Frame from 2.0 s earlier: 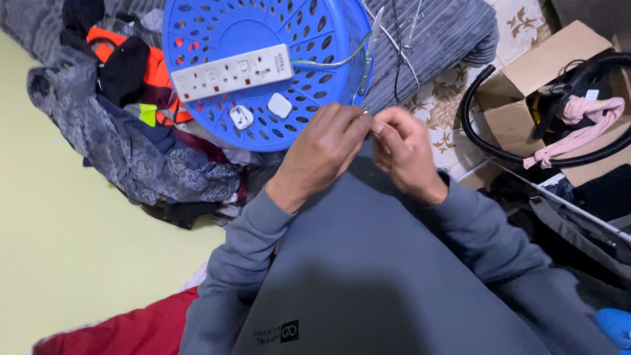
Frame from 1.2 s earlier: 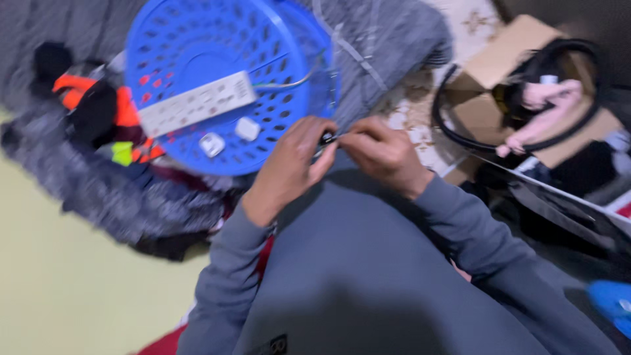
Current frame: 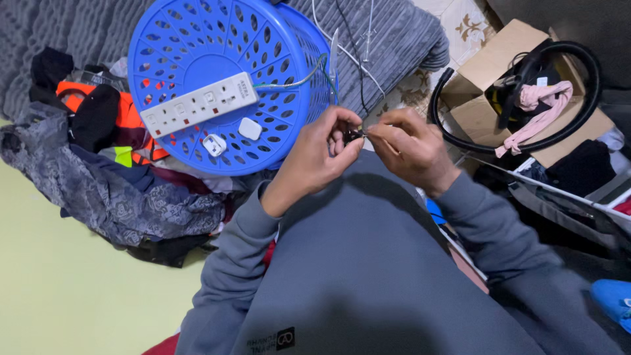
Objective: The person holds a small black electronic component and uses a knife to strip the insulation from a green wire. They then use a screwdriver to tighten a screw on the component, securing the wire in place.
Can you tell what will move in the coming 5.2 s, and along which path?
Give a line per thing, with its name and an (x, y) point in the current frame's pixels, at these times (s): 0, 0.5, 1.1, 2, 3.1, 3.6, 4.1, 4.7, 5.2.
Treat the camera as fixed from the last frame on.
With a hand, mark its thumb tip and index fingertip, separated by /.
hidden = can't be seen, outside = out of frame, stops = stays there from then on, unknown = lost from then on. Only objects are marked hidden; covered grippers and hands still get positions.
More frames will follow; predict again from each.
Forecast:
small black plug component with metal pins and green wire: (353, 133) (350, 142) (355, 127) (339, 131) (345, 125) (346, 121) (344, 111) (327, 117) (336, 114)
left hand: (361, 144)/(356, 124) (357, 155)/(355, 136) (351, 146)/(357, 126) (349, 141)/(345, 121) (346, 132)/(345, 116) (348, 129)/(343, 114) (334, 116)/(333, 103) (313, 105)/(317, 109) (322, 105)/(324, 109)
right hand: (370, 134)/(374, 126) (387, 155)/(368, 147) (368, 127)/(364, 138) (358, 139)/(357, 130) (355, 131)/(359, 118) (360, 117)/(364, 115) (370, 105)/(363, 98) (340, 131)/(338, 115) (330, 129)/(323, 117)

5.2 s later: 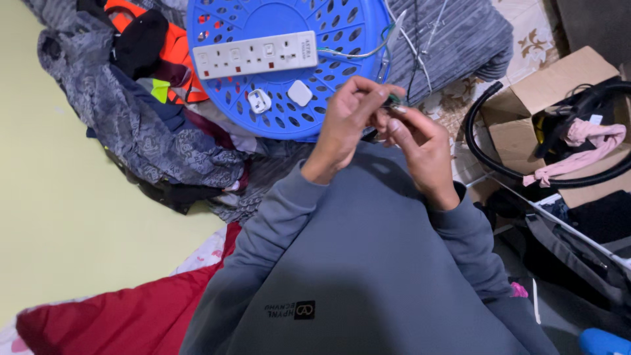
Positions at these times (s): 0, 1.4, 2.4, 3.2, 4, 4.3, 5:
small black plug component with metal pins and green wire: (393, 102) (396, 104) (408, 108) (404, 116) (410, 108) stops
left hand: (381, 88)/(380, 93) (380, 105)/(387, 97) (386, 110)/(401, 104) (387, 124)/(394, 116) (396, 111)/(402, 103) (395, 117)/(399, 108) (394, 116)/(407, 101)
right hand: (385, 116)/(379, 102) (398, 119)/(398, 110) (411, 115)/(415, 98) (407, 118)/(411, 101) (412, 111)/(416, 99) (409, 115)/(411, 106) (415, 114)/(413, 103)

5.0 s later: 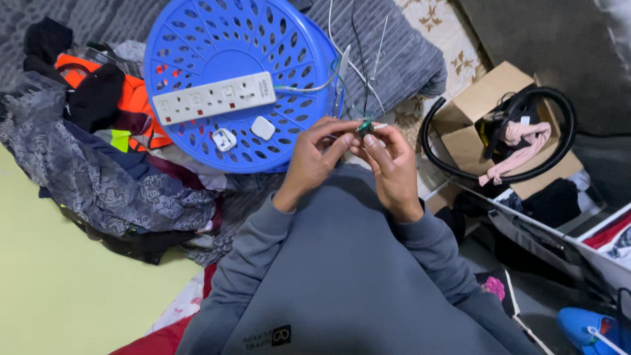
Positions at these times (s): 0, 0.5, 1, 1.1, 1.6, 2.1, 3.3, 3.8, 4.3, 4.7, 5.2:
small black plug component with metal pins and green wire: (364, 128) (359, 131) (331, 137) (332, 142) (336, 155) (333, 152) (339, 148) (345, 149) (348, 153) (351, 151) (356, 153)
left hand: (350, 137)/(360, 122) (352, 138)/(357, 122) (325, 129)/(335, 132) (327, 134)/(335, 140) (340, 145)/(342, 152) (348, 162)/(346, 156) (351, 159)/(352, 143) (356, 163)/(355, 142) (356, 167)/(357, 147) (359, 164)/(359, 142) (362, 166)/(361, 144)
right hand: (368, 133)/(365, 123) (361, 133)/(356, 125) (369, 145)/(368, 135) (373, 136)/(370, 126) (353, 153)/(347, 140) (356, 158)/(359, 151) (361, 162)/(362, 154) (371, 158)/(376, 155) (373, 171)/(370, 162) (367, 153)/(364, 163) (371, 157)/(368, 165)

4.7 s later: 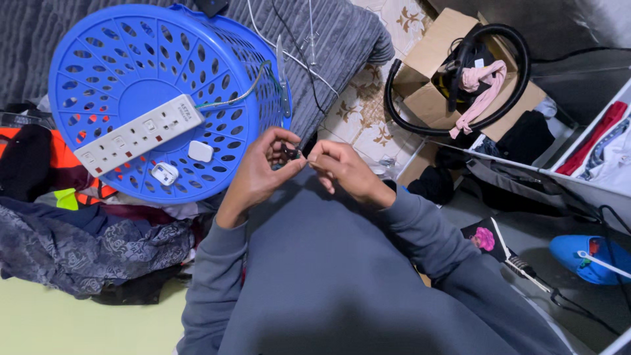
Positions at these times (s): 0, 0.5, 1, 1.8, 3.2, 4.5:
small black plug component with metal pins and green wire: (291, 153) (297, 153) (287, 151) (292, 151) (294, 152) (302, 139)
left hand: (304, 163)/(299, 141) (307, 164)/(301, 142) (301, 167)/(297, 142) (306, 164)/(299, 140) (307, 164)/(302, 141) (307, 163)/(306, 159)
right hand: (304, 152)/(306, 162) (312, 154)/(311, 163) (311, 162)/(301, 154) (316, 158)/(317, 160) (329, 144)/(323, 161) (317, 145)/(319, 141)

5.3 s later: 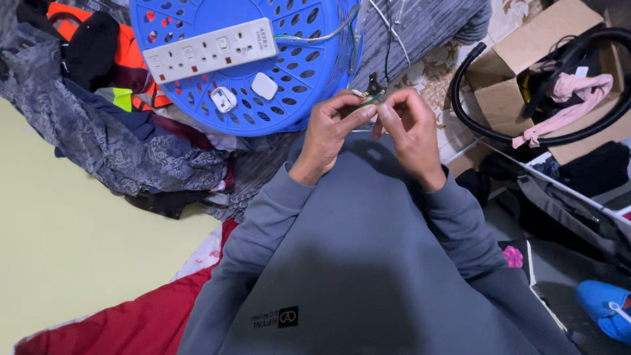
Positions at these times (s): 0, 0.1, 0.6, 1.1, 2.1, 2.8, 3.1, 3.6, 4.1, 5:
small black plug component with metal pins and green wire: (372, 89) (373, 90) (367, 87) (367, 81) (383, 70) (358, 86) (337, 92) (322, 92) (363, 90) (348, 68)
steel knife: (359, 30) (359, 30) (359, 30) (359, 30) (359, 30) (371, 24) (369, 34) (398, 22) (386, 134) (359, 103)
left hand: (370, 110)/(371, 106) (368, 112)/(370, 106) (363, 110)/(366, 110) (366, 100)/(368, 96) (386, 82)/(391, 84) (362, 100)/(366, 98) (341, 109)/(346, 109) (326, 110)/(335, 112) (358, 110)/(370, 113) (349, 100)/(356, 90)
right hand: (383, 108)/(385, 109) (380, 108)/(380, 115) (379, 111)/(370, 131) (400, 85)/(391, 94) (351, 48)/(365, 31) (366, 33)/(378, 11) (364, 36)/(372, 18) (394, 15)/(407, 4) (377, 146)/(377, 131) (366, 115)/(365, 117)

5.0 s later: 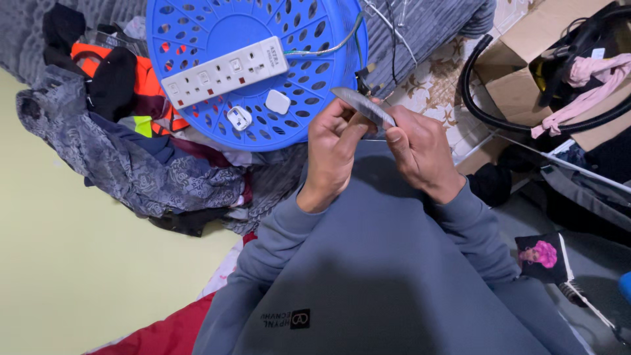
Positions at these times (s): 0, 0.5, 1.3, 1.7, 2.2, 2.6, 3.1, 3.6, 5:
small black plug component with metal pins and green wire: (364, 82) (377, 80) (364, 90) (374, 89) (370, 80) (371, 81) (382, 79) (378, 83) (376, 87)
steel knife: (380, 115) (389, 112) (380, 116) (383, 114) (392, 115) (445, 78) (446, 94) (446, 93) (394, 114)
left hand: (368, 113)/(373, 102) (379, 115)/(378, 100) (361, 108)/(367, 104) (376, 111)/(382, 110) (374, 106)/(378, 108) (379, 105)/(374, 103) (381, 98)/(386, 108) (386, 105)/(392, 99) (386, 117)/(382, 111)
right hand: (389, 128)/(386, 128) (395, 119)/(394, 120) (379, 123)/(379, 113) (387, 130)/(394, 123) (403, 129)/(388, 116) (400, 96)/(397, 96) (392, 92)/(396, 87) (424, 113)/(399, 93) (381, 122)/(406, 115)

